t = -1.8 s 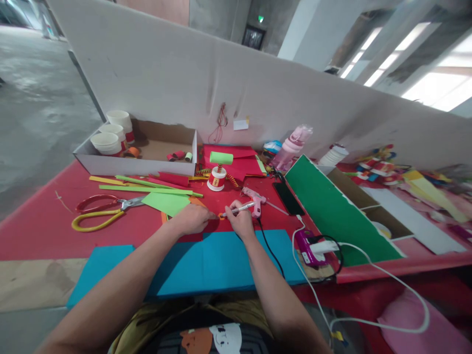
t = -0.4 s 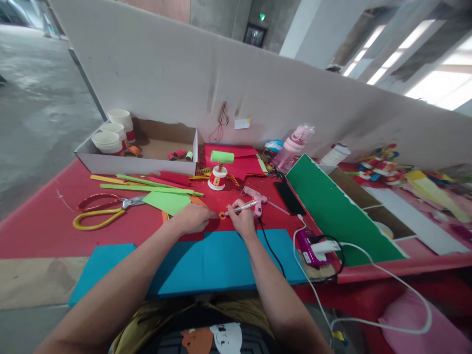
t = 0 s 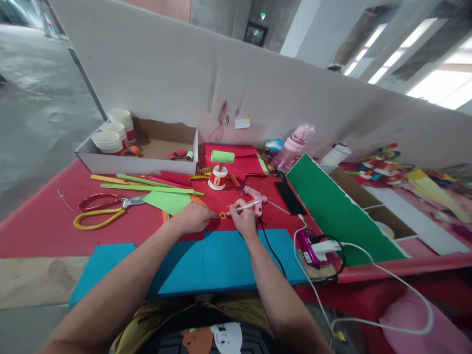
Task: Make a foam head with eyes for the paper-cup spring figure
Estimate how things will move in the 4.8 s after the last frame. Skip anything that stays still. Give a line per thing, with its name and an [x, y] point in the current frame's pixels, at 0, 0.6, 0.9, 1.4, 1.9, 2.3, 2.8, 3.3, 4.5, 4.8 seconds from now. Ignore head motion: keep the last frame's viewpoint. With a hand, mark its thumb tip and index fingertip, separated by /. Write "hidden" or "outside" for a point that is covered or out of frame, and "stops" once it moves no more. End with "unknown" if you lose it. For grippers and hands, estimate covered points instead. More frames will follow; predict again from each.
white pen: [246, 206] [227, 219] [232, 215] stops
left hand: [208, 218]/[218, 217] [187, 213]/[202, 218] [191, 216]/[207, 219] stops
right hand: [231, 205]/[235, 211] [216, 218]/[216, 207] [225, 209]/[224, 201] [214, 210]/[217, 214] [215, 211]/[222, 217] stops

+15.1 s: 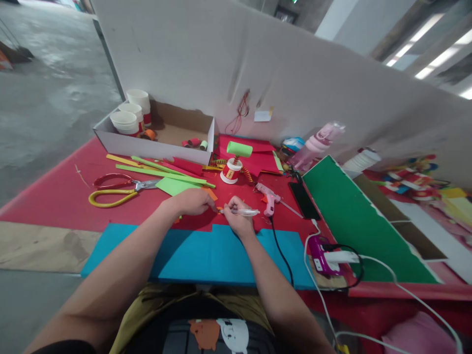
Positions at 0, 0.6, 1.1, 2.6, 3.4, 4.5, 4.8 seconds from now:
white pen: [243, 211] [243, 211] [242, 212] [243, 211] [252, 212] [238, 215] [238, 215]
left hand: [205, 205]/[216, 211] [205, 205]/[216, 212] [205, 205]/[216, 211] [206, 205]/[216, 211] [205, 203]/[216, 209] [211, 198]/[219, 202] unknown
right hand: [226, 204]/[231, 211] [226, 204]/[232, 210] [227, 204]/[232, 210] [228, 204]/[232, 211] [236, 198]/[239, 202] [234, 208]/[235, 204] [237, 207]/[236, 204]

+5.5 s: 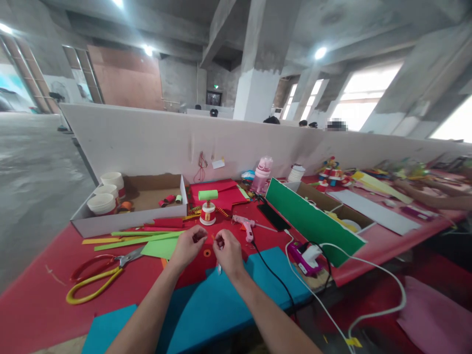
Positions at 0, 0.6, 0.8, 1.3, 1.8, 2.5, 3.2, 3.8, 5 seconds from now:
small orange foam circle: [213, 236] [213, 238] [212, 237] hidden hidden hidden [201, 227] stops
pink hot glue gun: [246, 223] [246, 223] [246, 223] [245, 222] [253, 212] [251, 212] [233, 225] [230, 227] [237, 226]
left hand: [206, 238]/[206, 238] [208, 238]/[213, 242] [207, 238]/[212, 240] [201, 234]/[206, 234] [198, 233]/[203, 231] [195, 232]/[201, 232] [197, 233]/[203, 233] stops
right hand: [218, 242]/[216, 242] [217, 243]/[214, 242] [215, 244]/[214, 241] [247, 232]/[252, 228] [252, 222]/[253, 221] [250, 218]/[241, 223] [233, 231]/[232, 240] [231, 233]/[232, 242] [236, 229]/[232, 235]

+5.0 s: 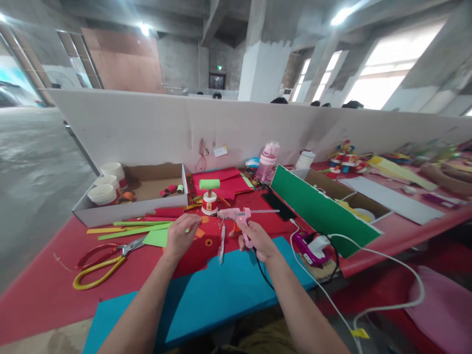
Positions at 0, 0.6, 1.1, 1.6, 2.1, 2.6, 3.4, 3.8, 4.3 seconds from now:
small orange foam circle: [202, 218] [200, 217] [199, 191] [214, 182] [215, 184] [215, 183] [217, 183] [218, 184] [212, 182]
pink hot glue gun: [237, 216] [255, 211] [258, 215] stops
left hand: [198, 222]/[203, 222] [195, 221]/[199, 220] [195, 191]/[197, 193] [210, 182]/[209, 183] [211, 182]/[210, 184] [210, 182]/[209, 183] [206, 175]/[202, 174] [190, 215]/[192, 213] [191, 217]/[195, 217]
right hand: [237, 220]/[233, 225] [254, 216]/[257, 221] [227, 183]/[224, 186] [219, 183]/[216, 186] [219, 185]/[215, 183] [218, 186]/[215, 184] [218, 185]/[216, 185] [219, 185]/[216, 188] [212, 183]/[212, 186]

